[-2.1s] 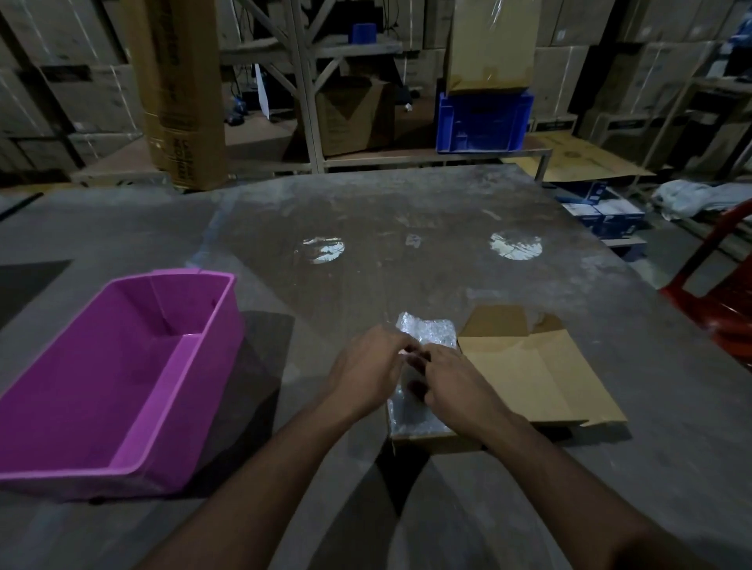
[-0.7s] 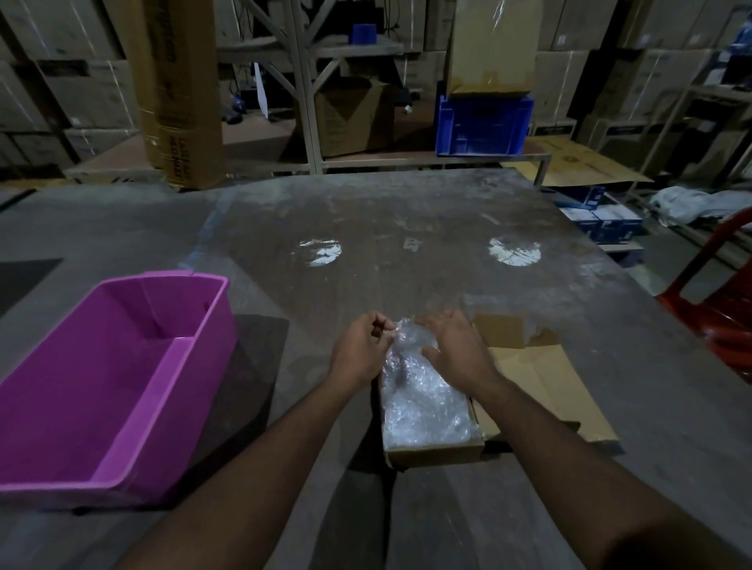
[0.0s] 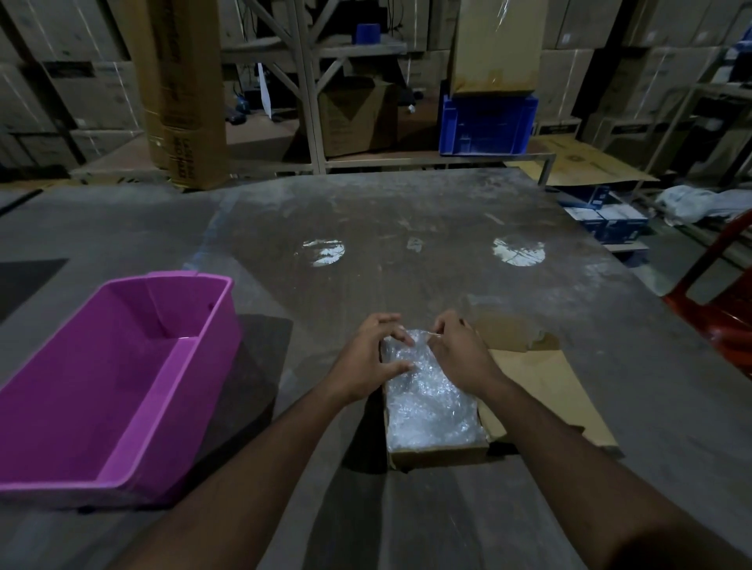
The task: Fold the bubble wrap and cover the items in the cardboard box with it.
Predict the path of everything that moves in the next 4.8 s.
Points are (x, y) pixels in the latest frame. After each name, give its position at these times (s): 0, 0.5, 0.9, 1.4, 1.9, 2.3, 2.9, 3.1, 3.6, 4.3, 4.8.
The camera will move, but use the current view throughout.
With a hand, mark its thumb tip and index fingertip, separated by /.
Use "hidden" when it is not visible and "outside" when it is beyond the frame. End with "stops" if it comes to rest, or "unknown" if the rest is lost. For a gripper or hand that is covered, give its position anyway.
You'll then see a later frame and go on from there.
left hand: (413, 365)/(411, 339) (408, 364)/(405, 342) (405, 362)/(396, 341) (401, 356)/(401, 350) (387, 353)/(396, 351) (418, 411)/(400, 359) (403, 438)/(403, 363) (402, 439)/(406, 368) stops
right hand: (431, 336)/(436, 334) (417, 362)/(416, 338) (416, 364)/(415, 342) (420, 363)/(417, 343) (434, 359)/(429, 354) (428, 414)/(433, 351) (449, 434)/(434, 355) (448, 429)/(428, 369) (457, 439)/(431, 446) (457, 388)/(435, 379) (457, 372)/(437, 350)

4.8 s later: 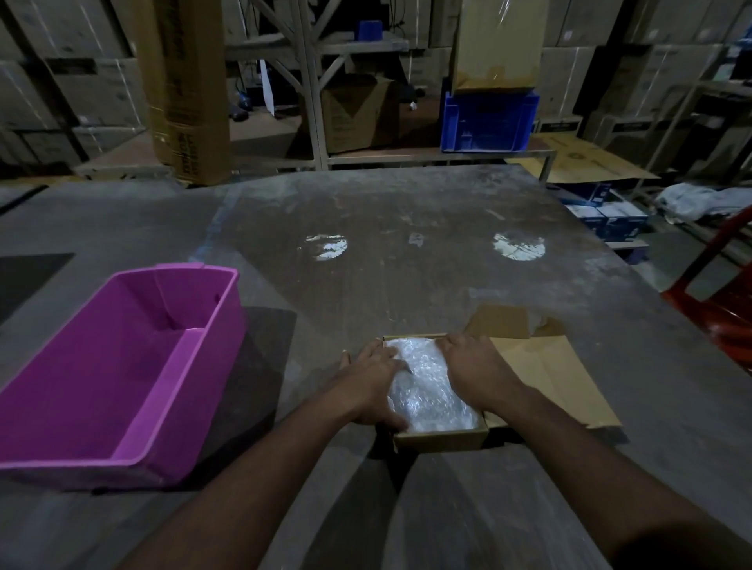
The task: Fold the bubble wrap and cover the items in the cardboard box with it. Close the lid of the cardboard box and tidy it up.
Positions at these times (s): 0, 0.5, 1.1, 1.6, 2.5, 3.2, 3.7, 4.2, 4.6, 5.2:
clear bubble wrap: (428, 384) (426, 384) (425, 383) (428, 382) (435, 385) (441, 388) (423, 382) (396, 390) hidden hidden
small brown cardboard box: (472, 383) (472, 383) (472, 383) (472, 383) (474, 387) (478, 384) (446, 383) (426, 382) (418, 381) (423, 385)
left hand: (407, 425)/(408, 361) (408, 425)/(407, 359) (404, 424)/(408, 359) (410, 425)/(412, 362) (403, 393)/(396, 386) (430, 410)/(417, 339) (421, 418)/(414, 352) (416, 430)/(403, 368) (410, 421)/(399, 366) (354, 360)/(370, 348)
right hand: (458, 361)/(439, 340) (443, 372)/(435, 346) (469, 405)/(453, 413) (474, 430)/(455, 439) (553, 397)/(588, 406) (553, 383)/(593, 390) (427, 416)/(473, 355) (417, 424)/(455, 350) (424, 424)/(440, 350) (420, 340)/(426, 323)

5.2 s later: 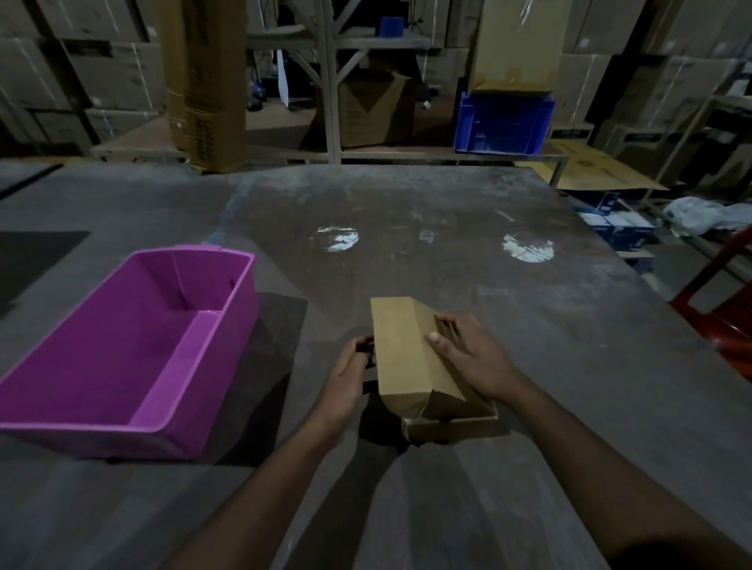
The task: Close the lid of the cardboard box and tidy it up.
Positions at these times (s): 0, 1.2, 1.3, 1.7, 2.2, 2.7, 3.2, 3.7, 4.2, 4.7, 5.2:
small brown cardboard box: (434, 374) (437, 379) (438, 379) (442, 378) (444, 368) (444, 381) (443, 383) (441, 385) stops
left hand: (367, 347)/(383, 336) (359, 375)/(370, 391) (353, 371)/(360, 386) (370, 365)/(367, 361) (379, 346)/(382, 346) (364, 346)/(384, 356) (402, 355)/(393, 372) (399, 372)/(394, 380) (397, 377)/(392, 380) (398, 381)/(391, 381) (403, 380)/(390, 398)
right hand: (434, 330)/(438, 315) (496, 360)/(486, 353) (509, 361)/(492, 356) (494, 387)/(497, 351) (495, 342)/(492, 332) (488, 379)/(491, 339) (490, 402)/(488, 352) (489, 409)/(484, 352) (524, 408)/(504, 374) (498, 392)/(493, 382) (495, 387)/(495, 389)

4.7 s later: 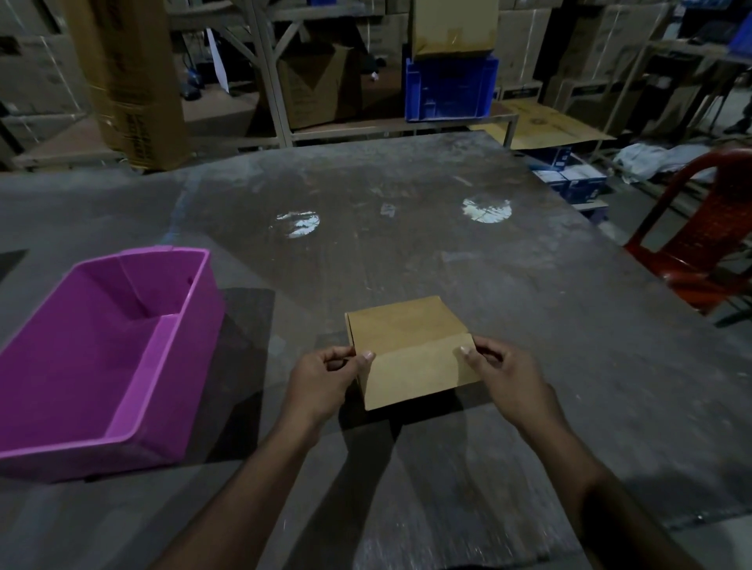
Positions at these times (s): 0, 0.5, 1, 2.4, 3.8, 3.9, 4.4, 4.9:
left hand: (369, 353)/(364, 354) (373, 351)/(364, 370) (367, 361)/(360, 374) (455, 355)/(462, 319) (451, 374)/(456, 323) (451, 374)/(456, 323) (451, 368)/(457, 324) (451, 369)/(450, 321)
right hand: (466, 348)/(461, 340) (463, 344)/(464, 347) (460, 347)/(453, 344) (463, 364)/(478, 355) (467, 378)/(468, 370) (469, 381)/(467, 370) (468, 379)/(473, 372) (466, 390)/(470, 367)

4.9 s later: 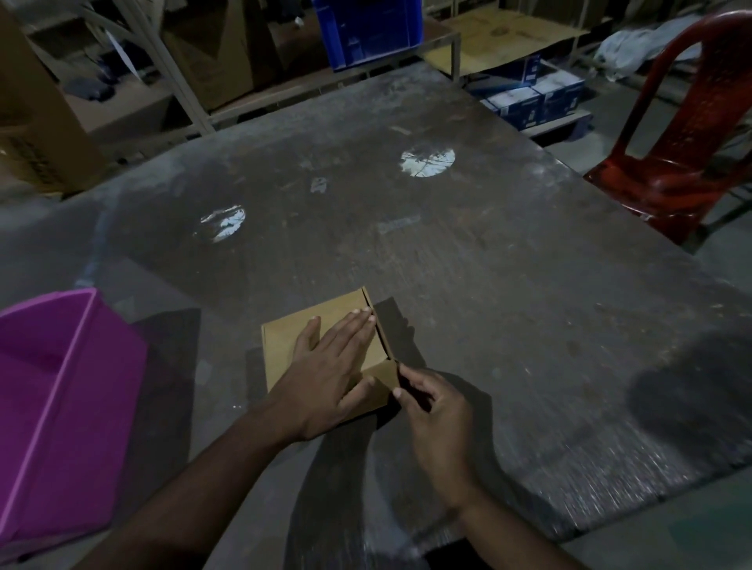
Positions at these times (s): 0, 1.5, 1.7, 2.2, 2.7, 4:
small brown cardboard box: (328, 358) (314, 364) (318, 367) (326, 379) (341, 377) (329, 381)
left hand: (372, 374)/(370, 316) (264, 414)/(277, 418) (278, 431)/(288, 430) (298, 385)/(294, 347) (298, 387)/(293, 345) (322, 442)/(266, 377)
right hand: (399, 391)/(400, 364) (275, 439)/(256, 402) (281, 446)/(284, 435) (300, 469)/(306, 458) (349, 454)/(330, 446) (408, 373)/(423, 338)

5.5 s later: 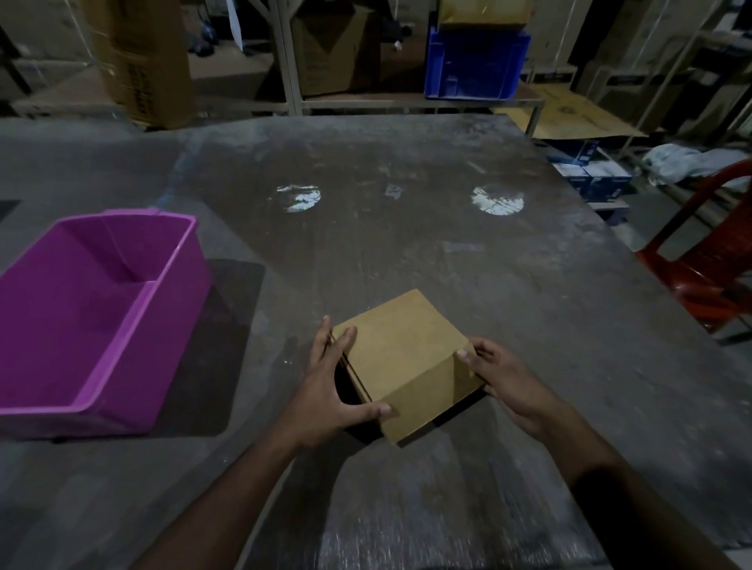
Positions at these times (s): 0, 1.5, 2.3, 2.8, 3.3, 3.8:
small brown cardboard box: (405, 362) (405, 362) (400, 350) (396, 329) (398, 332) (412, 333)
left hand: (394, 411)/(353, 325) (391, 424)/(354, 324) (383, 418)/(352, 324) (354, 367)/(335, 298) (341, 353)/(343, 314) (371, 332)/(365, 312)
right hand: (460, 349)/(453, 344) (470, 374)/(465, 348) (452, 372)/(442, 317) (426, 378)/(441, 329) (430, 342)/(449, 294) (425, 366)/(452, 313)

